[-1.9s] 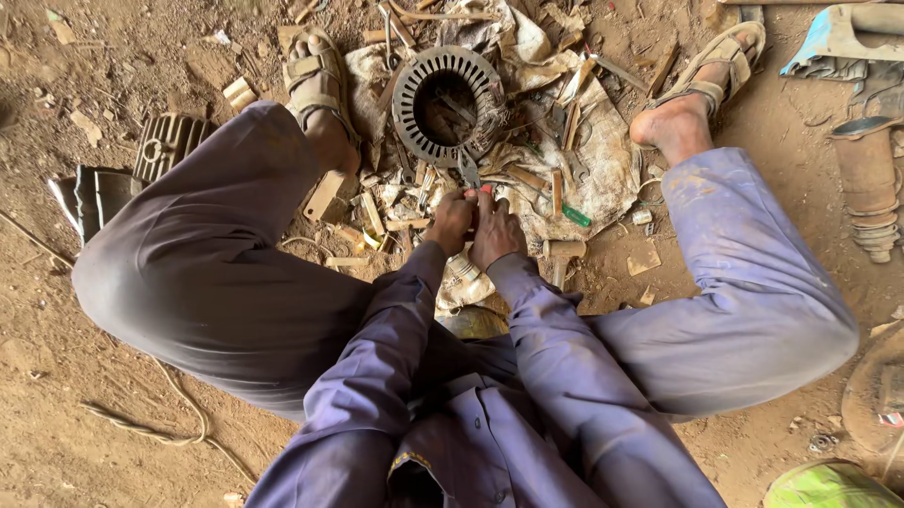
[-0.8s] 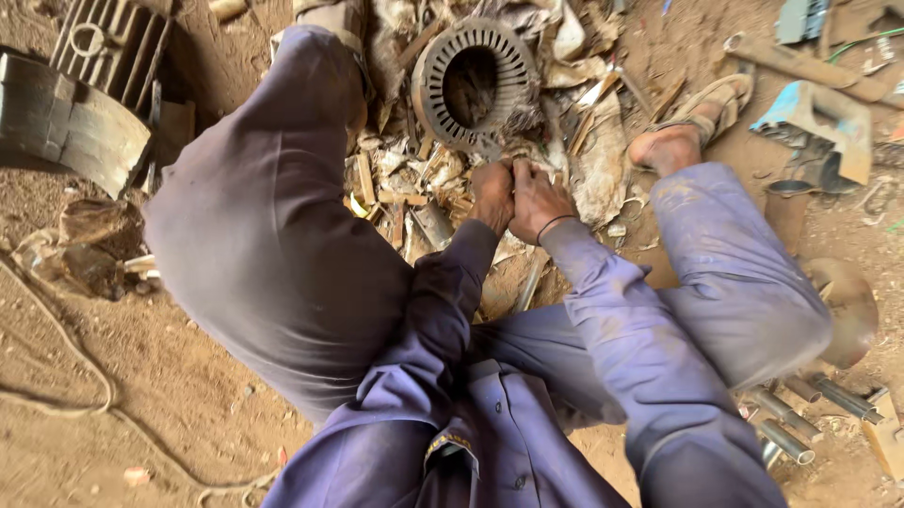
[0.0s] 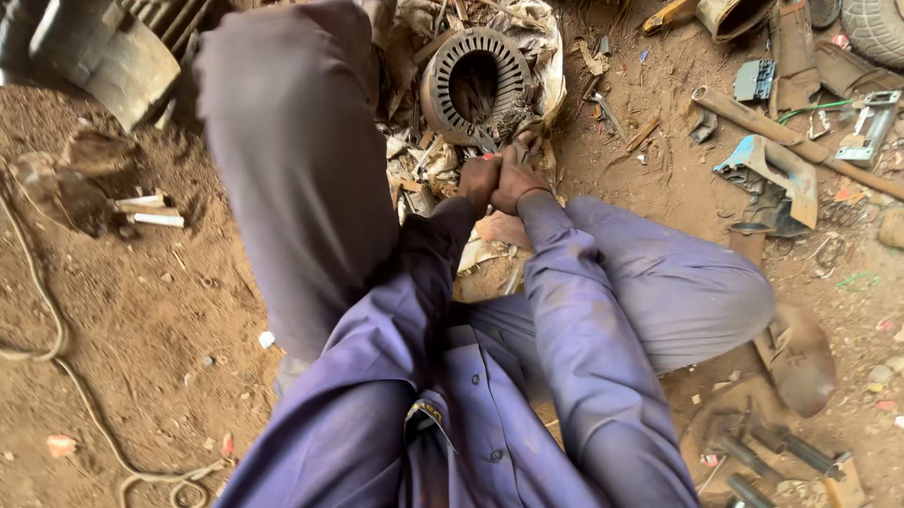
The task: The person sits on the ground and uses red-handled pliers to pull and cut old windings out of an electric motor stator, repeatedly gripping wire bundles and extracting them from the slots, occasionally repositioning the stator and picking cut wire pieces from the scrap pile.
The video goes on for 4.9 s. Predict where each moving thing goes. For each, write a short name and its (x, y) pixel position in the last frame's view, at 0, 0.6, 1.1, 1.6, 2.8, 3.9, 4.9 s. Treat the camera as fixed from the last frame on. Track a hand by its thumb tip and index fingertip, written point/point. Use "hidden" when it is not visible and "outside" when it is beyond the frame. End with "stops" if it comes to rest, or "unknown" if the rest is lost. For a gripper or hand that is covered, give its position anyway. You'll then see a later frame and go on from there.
red-handled pliers: (490, 154) (506, 163) (533, 200) (488, 177) (477, 169) (497, 166) (531, 213)
left hand: (507, 153)/(512, 163) (508, 130)/(517, 132) (501, 150)/(528, 162) (472, 161)/(478, 186) (467, 155)/(477, 172) (504, 153)/(516, 156) (457, 169)/(450, 169)
right hand: (487, 195)/(503, 149) (497, 187)/(525, 131) (546, 252)/(551, 194) (479, 208)/(499, 175) (463, 209)/(484, 172) (489, 206)/(499, 154) (517, 247)/(544, 215)

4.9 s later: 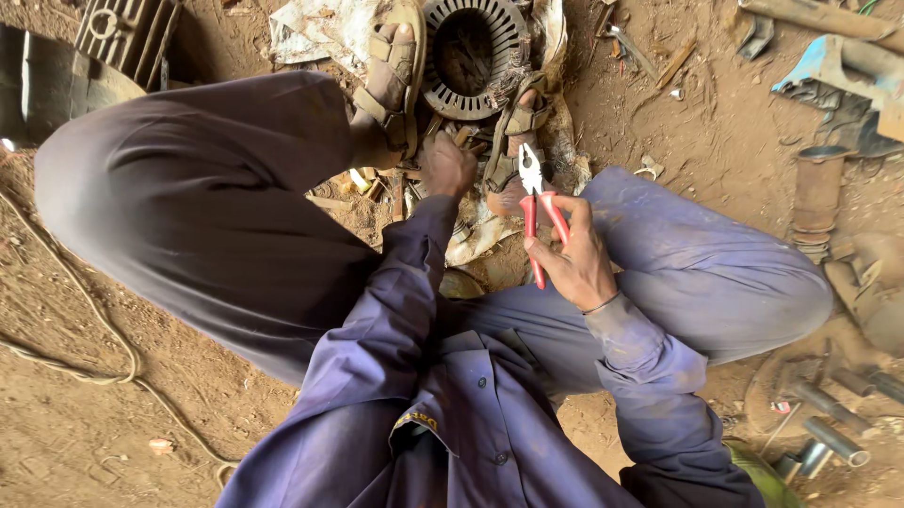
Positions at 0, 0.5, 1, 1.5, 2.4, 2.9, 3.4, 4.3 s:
red-handled pliers: (538, 202) (497, 170) (496, 154) (499, 155) (506, 151) (527, 155) (528, 170) (541, 178)
left hand: (464, 152)/(456, 153) (477, 156)/(498, 179) (483, 140)/(492, 164) (486, 146)/(492, 166) (494, 139)/(516, 148) (534, 145)/(544, 156) (537, 147)/(541, 170) (546, 158)/(519, 145)
right hand: (526, 242)/(554, 201) (498, 191)/(515, 170) (507, 170)/(508, 162) (513, 173)/(515, 161) (506, 200)/(520, 157) (524, 206)/(545, 163) (521, 197)/(545, 168) (519, 238)/(524, 189)

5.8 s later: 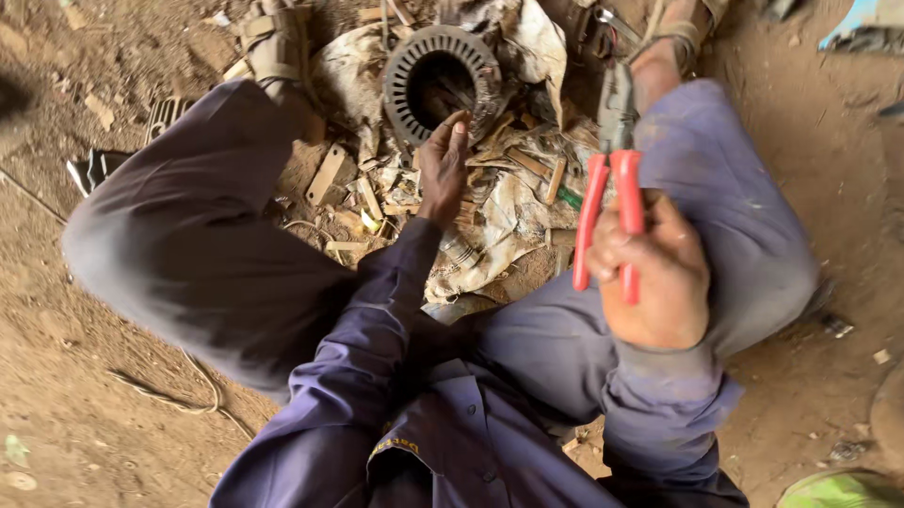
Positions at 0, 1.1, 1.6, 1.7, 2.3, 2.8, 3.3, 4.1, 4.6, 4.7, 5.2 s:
red-handled pliers: (613, 169) (585, 184) (641, 198) (645, 198) (596, 183) (590, 184) (576, 184) (596, 217) (617, 196) (608, 197) (503, 208)
slotted round motor stator: (441, 87) (437, 92) (468, 81) (464, 77) (433, 94) (433, 94) (415, 126) (436, 142) (459, 96) (456, 98) (451, 107)
left hand: (459, 124)/(466, 112) (435, 139)/(433, 116) (462, 119)/(465, 102) (459, 121)/(462, 105) (463, 126)/(472, 117) (388, 153)/(404, 159) (401, 133)/(374, 89) (416, 113)/(420, 106) (479, 101)/(484, 86) (441, 123)/(446, 120) (498, 199)/(527, 207)
right hand: (617, 238)/(617, 213) (558, 208)/(581, 152) (711, 199)/(754, 163) (717, 201)/(760, 165) (577, 233)/(580, 214) (589, 255)/(591, 224) (575, 248)/(579, 221) (590, 288)/(596, 257) (606, 263)/(614, 233) (601, 261)/(606, 232) (528, 248)/(528, 230)

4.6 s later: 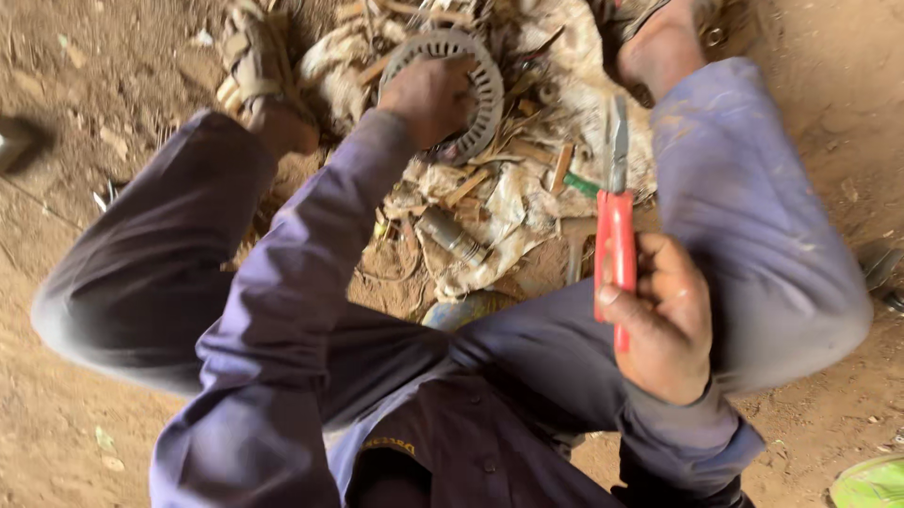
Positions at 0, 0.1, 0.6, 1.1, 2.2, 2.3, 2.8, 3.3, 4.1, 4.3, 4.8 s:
red-handled pliers: (616, 209) (604, 212) (503, 213) (498, 196) (495, 186) (498, 189) (499, 181) (496, 176) (483, 181) (490, 185) (503, 192)
left hand: (468, 95)/(473, 77) (432, 123)/(438, 118) (502, 198)/(534, 203) (505, 204)/(506, 197) (504, 196)/(491, 192) (504, 202)/(497, 199) (518, 184)/(506, 186) (508, 168)/(500, 174) (501, 166)/(513, 169) (505, 162)/(515, 161) (513, 173)/(518, 182)
right hand: (604, 290)/(615, 251) (598, 288)/(605, 251) (532, 254)/(531, 234) (526, 225)/(528, 210) (519, 212)/(516, 208) (522, 211)/(519, 210) (497, 228)/(523, 198) (501, 212)/(504, 215) (482, 219)/(499, 212) (494, 220)/(512, 203) (506, 232)/(516, 234)

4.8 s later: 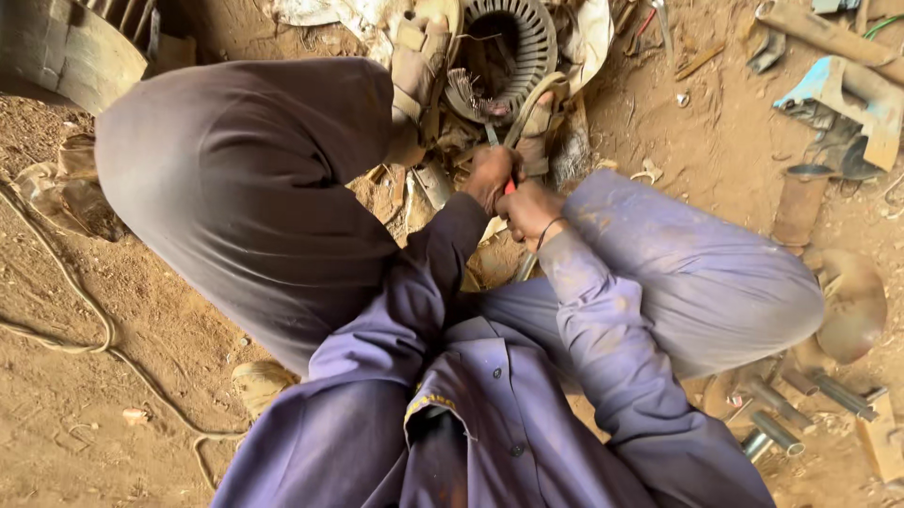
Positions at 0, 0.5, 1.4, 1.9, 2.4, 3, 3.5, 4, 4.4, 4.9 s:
red-handled pliers: (503, 167) (563, 240) (482, 175) (482, 171) (470, 170) (472, 165) (476, 167) (493, 166) (483, 181) (484, 169)
left hand: (515, 152)/(518, 162) (589, 212)/(580, 214) (469, 144)/(469, 148) (481, 166)/(467, 149) (475, 161)/(463, 140) (480, 155)/(464, 135) (485, 160)/(467, 136) (507, 140)/(515, 146) (504, 171)/(489, 184) (505, 167)/(490, 172)
right hand: (496, 204)/(506, 208) (546, 313)/(557, 308) (475, 218)/(494, 186) (443, 214)/(488, 167) (445, 203)/(476, 178) (445, 204)/(485, 166) (458, 202)/(482, 180) (473, 206)/(495, 186) (458, 217)/(500, 188) (459, 203)/(492, 180)

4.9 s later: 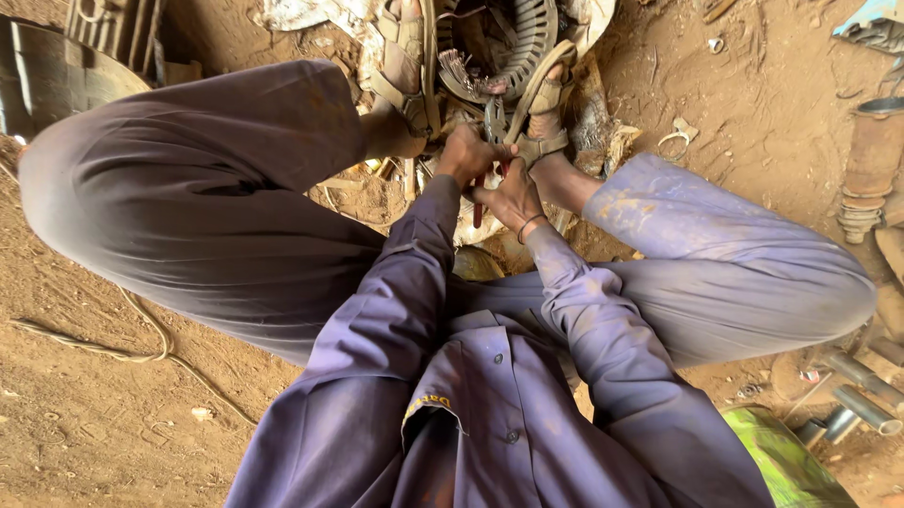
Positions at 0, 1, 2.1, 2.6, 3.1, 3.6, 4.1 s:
red-handled pliers: (494, 152) (508, 150) (504, 168) (510, 162) (565, 175) (556, 169) (552, 168)
left hand: (515, 149)/(501, 155) (515, 115)/(520, 120) (510, 131)/(512, 138) (441, 118)/(456, 132) (424, 28)/(436, 32) (375, 31)/(395, 30) (411, 40)/(412, 42)
right hand: (470, 192)/(506, 163) (501, 196)/(520, 185) (501, 206)/(499, 194) (497, 174)/(529, 180) (554, 211)/(577, 179) (544, 202)/(564, 180) (541, 201)/(561, 177)

